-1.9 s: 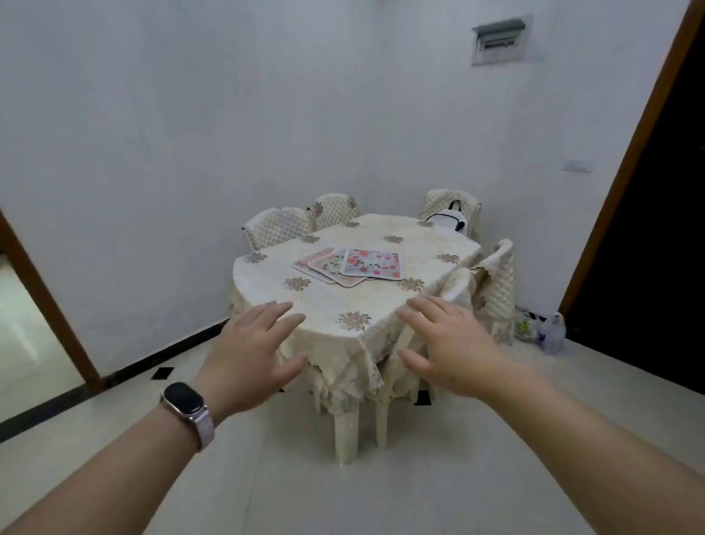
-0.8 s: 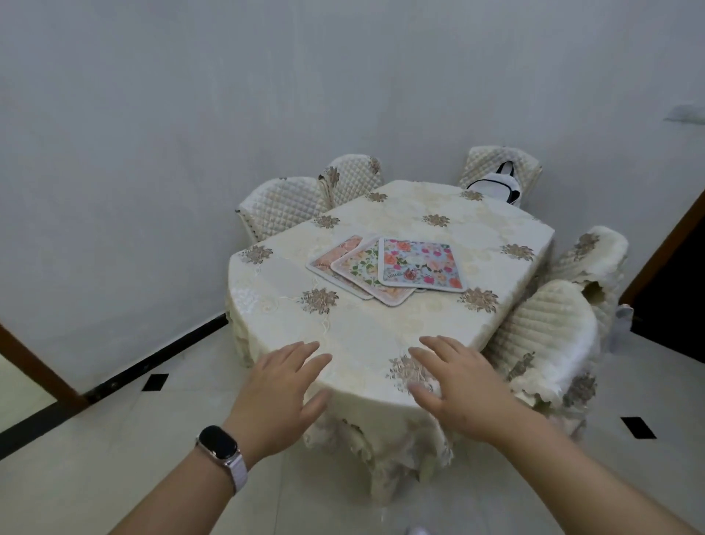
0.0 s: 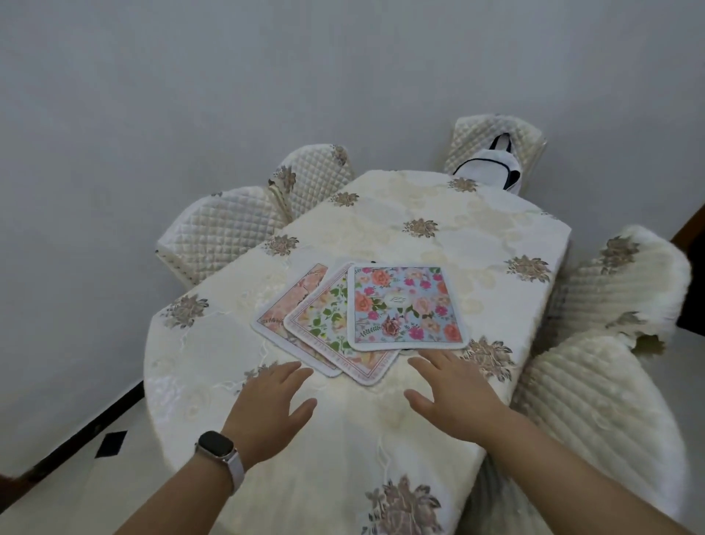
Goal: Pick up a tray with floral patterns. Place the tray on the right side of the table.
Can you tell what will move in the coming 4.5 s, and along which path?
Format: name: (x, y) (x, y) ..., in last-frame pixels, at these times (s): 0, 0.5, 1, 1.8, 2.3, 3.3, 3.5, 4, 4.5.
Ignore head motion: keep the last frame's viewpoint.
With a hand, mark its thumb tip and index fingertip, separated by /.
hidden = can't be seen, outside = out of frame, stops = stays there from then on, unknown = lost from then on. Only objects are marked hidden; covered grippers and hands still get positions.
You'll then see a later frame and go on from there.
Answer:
blue tray with pink roses: (403, 306) (403, 306) (403, 305) (399, 348) (397, 389) (628, 476) outside outside outside
left hand: (314, 399)/(310, 369) (340, 335)/(337, 319) (357, 324)/(360, 320) (344, 346)/(346, 345) (357, 347)/(353, 346) (554, 432)/(543, 406) outside outside outside
right hand: (406, 388)/(408, 355) (410, 362)/(425, 354) (418, 340)/(419, 342) (430, 376)/(432, 361) (432, 404)/(435, 390) outside outside outside outside

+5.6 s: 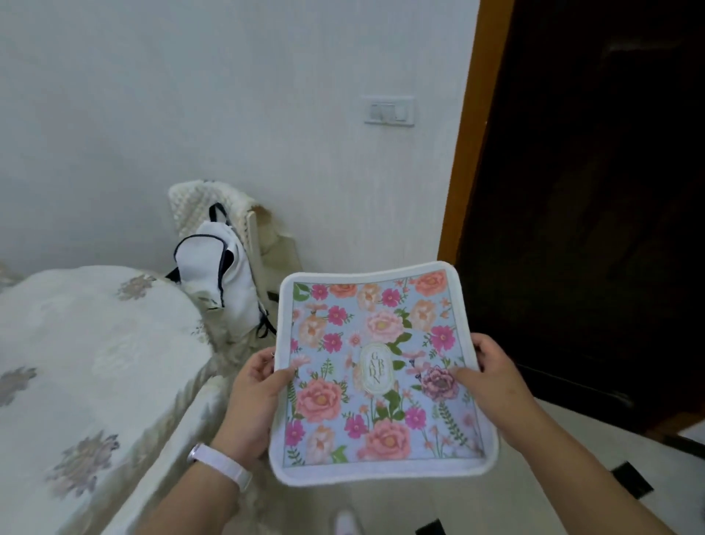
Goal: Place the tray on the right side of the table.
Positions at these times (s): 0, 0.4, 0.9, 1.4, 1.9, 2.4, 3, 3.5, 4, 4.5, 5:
blue tray with pink roses: (378, 370) (319, 286) (230, 231) (195, 227) (177, 241) (144, 256) (125, 283) (123, 302) stops
left hand: (300, 367)/(292, 358) (263, 293)/(258, 289) (174, 239)/(168, 240) (144, 236)/(137, 238) (135, 246)/(125, 253) (105, 269)/(97, 279) (95, 296)/(88, 307) (130, 309)/(123, 315) (135, 312)/(126, 316) (175, 297)/(151, 307) (166, 292)/(146, 311)
right hand: (448, 364)/(451, 346) (365, 272)/(366, 259) (273, 214)/(273, 204) (227, 198)/(223, 189) (199, 205)/(192, 199) (157, 218)/(147, 213) (126, 245)/(118, 244) (101, 268)/(92, 270) (97, 276)/(85, 280) (136, 259)/(125, 264) (141, 260)/(125, 262)

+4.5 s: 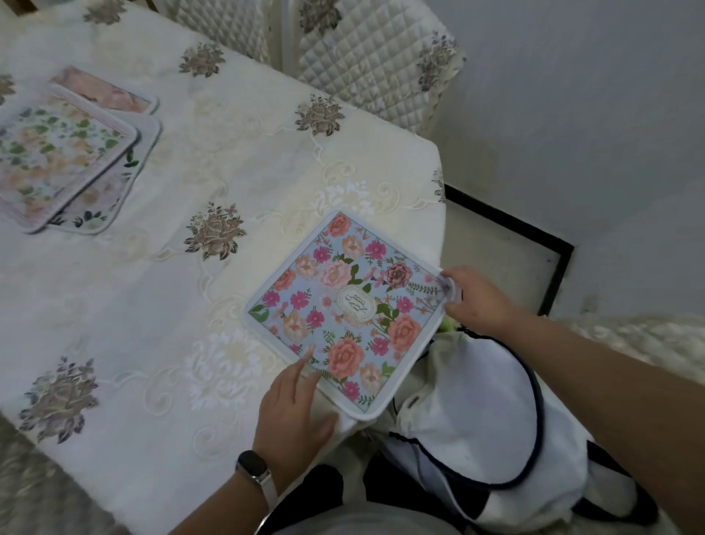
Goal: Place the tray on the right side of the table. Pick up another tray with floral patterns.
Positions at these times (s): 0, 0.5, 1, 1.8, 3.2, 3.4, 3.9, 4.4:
blue tray with pink roses: (350, 306) (350, 306) (344, 290) stops
left hand: (332, 429)/(319, 382) (341, 412)/(316, 371) (340, 411)/(316, 367) (342, 408)/(318, 364) outside outside outside outside
right hand: (444, 307)/(438, 284) (444, 316)/(445, 280) (439, 316)/(437, 275) (441, 316)/(440, 279) outside outside outside outside

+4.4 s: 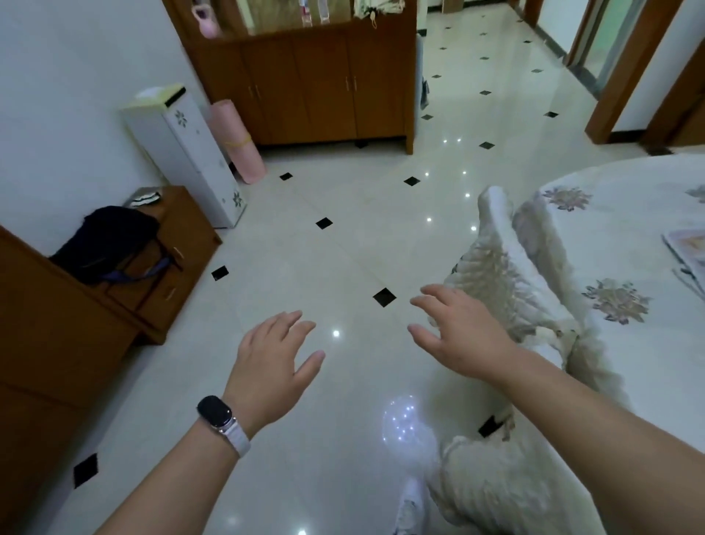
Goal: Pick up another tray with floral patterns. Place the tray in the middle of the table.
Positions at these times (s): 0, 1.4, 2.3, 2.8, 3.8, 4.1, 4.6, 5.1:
pink-bordered tray with peach flowers and green leaves: (691, 253) (691, 253) (691, 253) (691, 253) outside outside outside outside
left hand: (318, 352)/(310, 327) (437, 152)/(445, 152) (574, 149)/(587, 152) (635, 191)/(642, 194) outside (688, 229)/(701, 227) (658, 216)/(672, 212) (655, 198)/(670, 190)
right hand: (411, 326)/(415, 303) (487, 173)/(502, 174) (624, 190)/(647, 195) (680, 239)/(695, 255) outside outside outside (704, 289)/outside

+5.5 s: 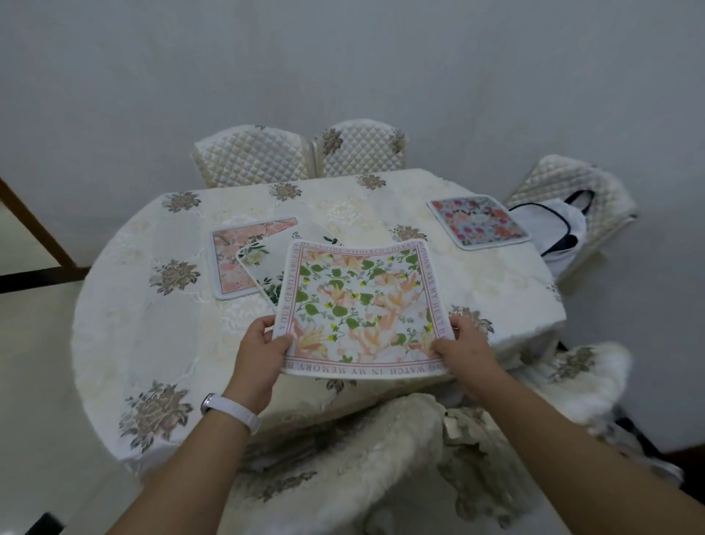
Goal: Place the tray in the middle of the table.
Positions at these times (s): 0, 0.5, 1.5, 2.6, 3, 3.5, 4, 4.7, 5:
pink-bordered tray with peach flowers and green leaves: (361, 308) (427, 313) (502, 289) (466, 291) stops
left hand: (289, 335)/(288, 322) (354, 332)/(353, 317) (457, 320)/(453, 309) (433, 325)/(431, 316) (433, 344)/(417, 329) (449, 356)/(424, 334) (448, 355)/(425, 334) (463, 332)/(437, 325) (467, 355)/(428, 345)
right hand: (433, 344)/(435, 327) (501, 352)/(501, 334) (559, 313)/(554, 303) (513, 306)/(511, 300) (515, 316)/(512, 303) (514, 335)/(506, 308) (515, 336)/(508, 312) (505, 302)/(487, 286) (490, 304)/(460, 290)

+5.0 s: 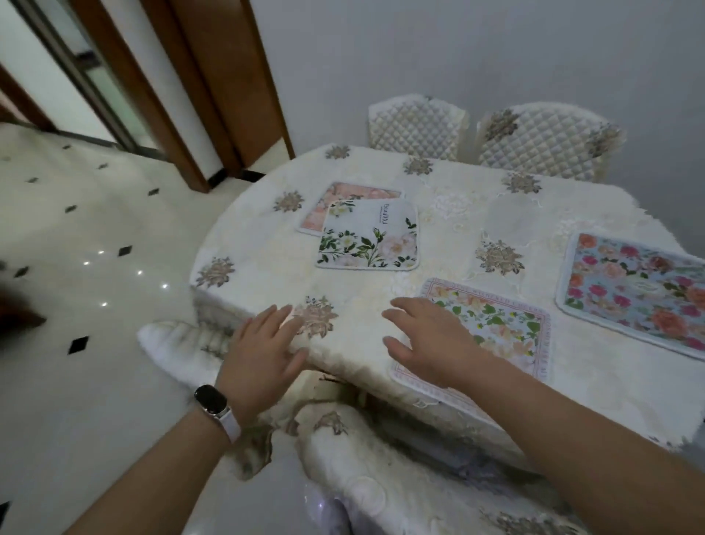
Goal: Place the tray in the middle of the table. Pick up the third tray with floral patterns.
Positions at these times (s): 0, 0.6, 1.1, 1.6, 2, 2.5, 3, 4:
left hand: (303, 349)/(299, 323) (91, 389)/(98, 363) outside outside outside (49, 214)/(61, 211) (91, 170)/(105, 169) (219, 132)/(233, 134)
right hand: (385, 334)/(383, 306) (176, 352)/(191, 327) (8, 357)/(27, 331) outside/(6, 306) (30, 244)/(53, 241) (84, 204)/(104, 200) (106, 163)/(128, 162) (229, 147)/(247, 150)

